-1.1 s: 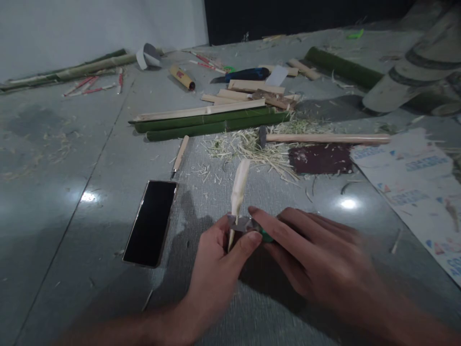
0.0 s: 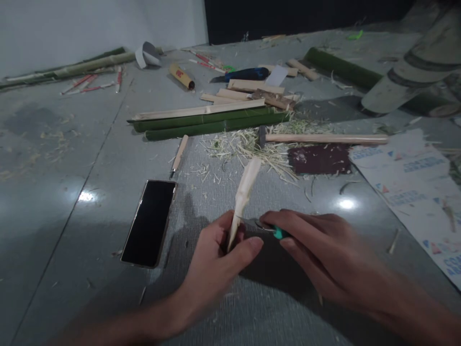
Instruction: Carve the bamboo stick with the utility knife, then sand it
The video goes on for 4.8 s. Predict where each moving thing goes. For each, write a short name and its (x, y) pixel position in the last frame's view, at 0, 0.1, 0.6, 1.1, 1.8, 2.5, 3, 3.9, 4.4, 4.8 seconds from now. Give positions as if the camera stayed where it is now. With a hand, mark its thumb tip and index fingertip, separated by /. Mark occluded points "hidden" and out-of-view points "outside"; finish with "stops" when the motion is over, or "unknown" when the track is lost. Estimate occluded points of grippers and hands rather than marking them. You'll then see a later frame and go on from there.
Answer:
teal and black utility knife: (281, 234) (281, 232) (290, 227) (288, 236) (279, 230) (273, 237) (270, 235) (272, 240) (281, 235) (277, 235)
left hand: (260, 237)/(242, 245) (250, 231)/(241, 245) (245, 216)/(247, 245) (242, 216)/(249, 242) (246, 222)/(243, 233) (265, 236)/(252, 231) (262, 228)/(250, 230) (265, 239)/(252, 235) (264, 242)/(238, 245) (260, 243)/(236, 250)
right hand: (284, 239)/(262, 228) (282, 237)/(263, 227) (284, 231)/(270, 229) (282, 230)/(288, 257) (273, 235)/(263, 222) (271, 243)/(259, 229) (269, 239)/(258, 226) (270, 243)/(256, 224) (281, 238)/(264, 231) (276, 237)/(271, 244)

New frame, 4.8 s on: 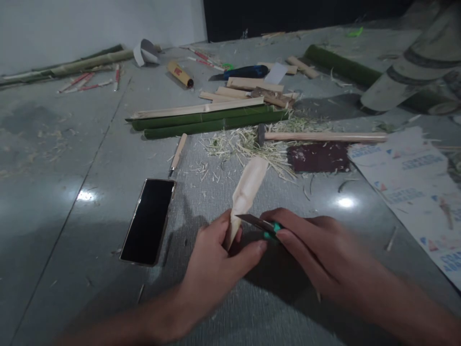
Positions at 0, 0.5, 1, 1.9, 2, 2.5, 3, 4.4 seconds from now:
teal and black utility knife: (275, 233) (280, 228) (275, 231) (270, 234) (270, 234) (269, 230) (302, 198) (309, 204)
left hand: (258, 241)/(234, 248) (258, 232)/(245, 226) (267, 237)/(253, 228) (257, 230)/(246, 239) (257, 230)/(246, 240) (254, 227)/(240, 238) (230, 215)/(245, 201) (247, 224)/(245, 212)
right hand: (275, 234)/(270, 242) (273, 234)/(261, 219) (268, 236)/(257, 222) (262, 239)/(255, 224) (263, 239)/(257, 225) (262, 237)/(253, 217) (296, 202)/(282, 187) (291, 208)/(280, 191)

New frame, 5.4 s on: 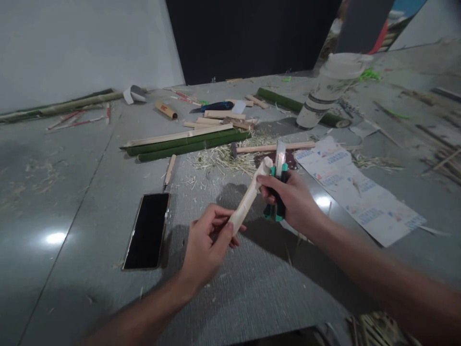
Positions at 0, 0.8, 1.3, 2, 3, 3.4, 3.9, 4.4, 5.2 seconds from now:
pale carved bamboo stick: (248, 200) (252, 198) (247, 199) (242, 197) (225, 199) (225, 200) (246, 200) (240, 192) (234, 185)
teal and black utility knife: (277, 183) (284, 187) (286, 188) (282, 189) (282, 191) (282, 190) (289, 178) (289, 179) (276, 192)
left hand: (233, 221)/(235, 220) (249, 238)/(237, 222) (234, 225)/(231, 213) (227, 218)/(219, 209) (214, 207)/(212, 200) (210, 208)/(213, 202) (230, 216)/(229, 213) (233, 215)/(235, 223) (251, 211)/(248, 207)
right hand: (255, 175)/(264, 186) (265, 170)/(272, 176) (266, 177)/(274, 189) (263, 181)/(271, 194) (256, 181)/(266, 201) (258, 180)/(262, 187) (271, 166)/(276, 168) (274, 166)/(267, 161) (265, 198)/(262, 197)

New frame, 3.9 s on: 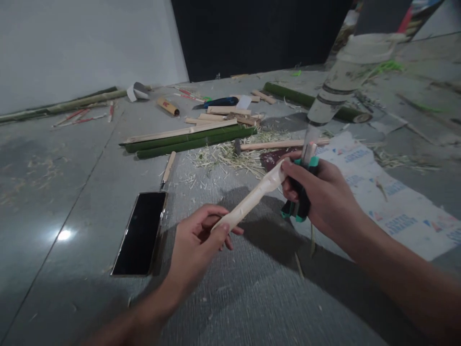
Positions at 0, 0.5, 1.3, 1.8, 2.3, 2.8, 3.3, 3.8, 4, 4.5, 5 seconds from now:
pale carved bamboo stick: (250, 201) (243, 191) (237, 184) (228, 185) (227, 186) (228, 185) (230, 187) (240, 191) (233, 192) (234, 196) (230, 198)
teal and black utility knife: (303, 176) (302, 177) (286, 193) (274, 197) (274, 198) (273, 198) (274, 199) (268, 215) (266, 218) (265, 221) (263, 222)
left hand: (231, 219)/(230, 216) (234, 218)/(237, 228) (256, 214)/(252, 209) (244, 215)/(243, 213) (242, 214)/(241, 212) (243, 213)/(241, 211) (243, 214)/(247, 214) (247, 227)/(248, 217) (258, 230)/(246, 223) (258, 226)/(252, 223) (257, 223)/(252, 232)
right hand: (280, 161)/(286, 164) (285, 160)/(275, 156) (272, 199)/(269, 198) (266, 203)/(272, 206) (266, 204)/(273, 208) (265, 205)/(271, 208) (266, 206)/(272, 209) (258, 227)/(262, 214) (257, 229)/(260, 216) (259, 229)/(255, 216) (257, 228)/(257, 214)

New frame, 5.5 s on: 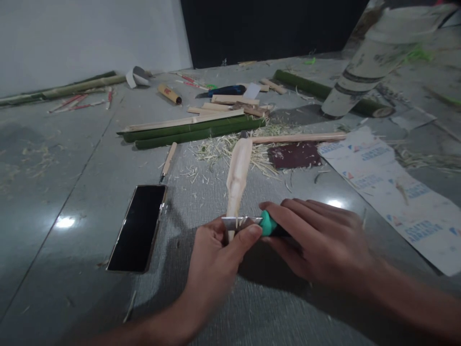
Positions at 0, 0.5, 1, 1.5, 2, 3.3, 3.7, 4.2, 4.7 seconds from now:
pale carved bamboo stick: (235, 196) (234, 193) (231, 191) (234, 192) (230, 195) (227, 191) (227, 194) (231, 187) (234, 192)
teal and black utility knife: (272, 225) (272, 220) (271, 218) (271, 223) (271, 226) (295, 191) (283, 202) (273, 217) (271, 221)
left hand: (264, 224)/(256, 239) (259, 221)/(250, 234) (262, 229)/(243, 223) (265, 229)/(252, 227) (262, 229)/(252, 236) (240, 216)/(241, 205) (232, 212)/(240, 203) (232, 211)/(241, 204) (257, 228)/(242, 212)
right hand: (265, 230)/(264, 216) (266, 227)/(264, 212) (265, 226)/(262, 208) (265, 233)/(259, 213) (263, 234)/(264, 216) (285, 199)/(283, 188) (277, 210)/(271, 182) (270, 226)/(264, 211) (268, 230)/(260, 215)

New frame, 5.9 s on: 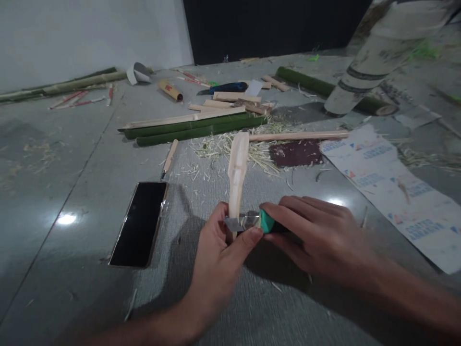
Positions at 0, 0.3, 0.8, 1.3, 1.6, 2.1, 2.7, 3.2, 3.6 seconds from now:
pale carved bamboo stick: (235, 192) (234, 193) (237, 195) (235, 192) (236, 194) (225, 190) (227, 189) (225, 188) (231, 188)
teal and black utility knife: (272, 223) (271, 222) (274, 223) (273, 220) (274, 219) (278, 206) (282, 196) (279, 201) (273, 214)
left hand: (263, 221)/(248, 223) (256, 221)/(248, 231) (261, 223)/(251, 235) (258, 220)/(249, 237) (254, 220)/(242, 244) (246, 219)/(242, 225) (240, 213)/(239, 201) (237, 210)/(243, 209) (240, 218)/(246, 219)
right hand: (267, 228)/(265, 217) (266, 229)/(267, 220) (269, 228)/(271, 220) (266, 225)/(268, 214) (269, 225)/(269, 213) (272, 214)/(270, 202) (276, 203)/(274, 193) (275, 209)/(270, 198) (270, 222)/(265, 207)

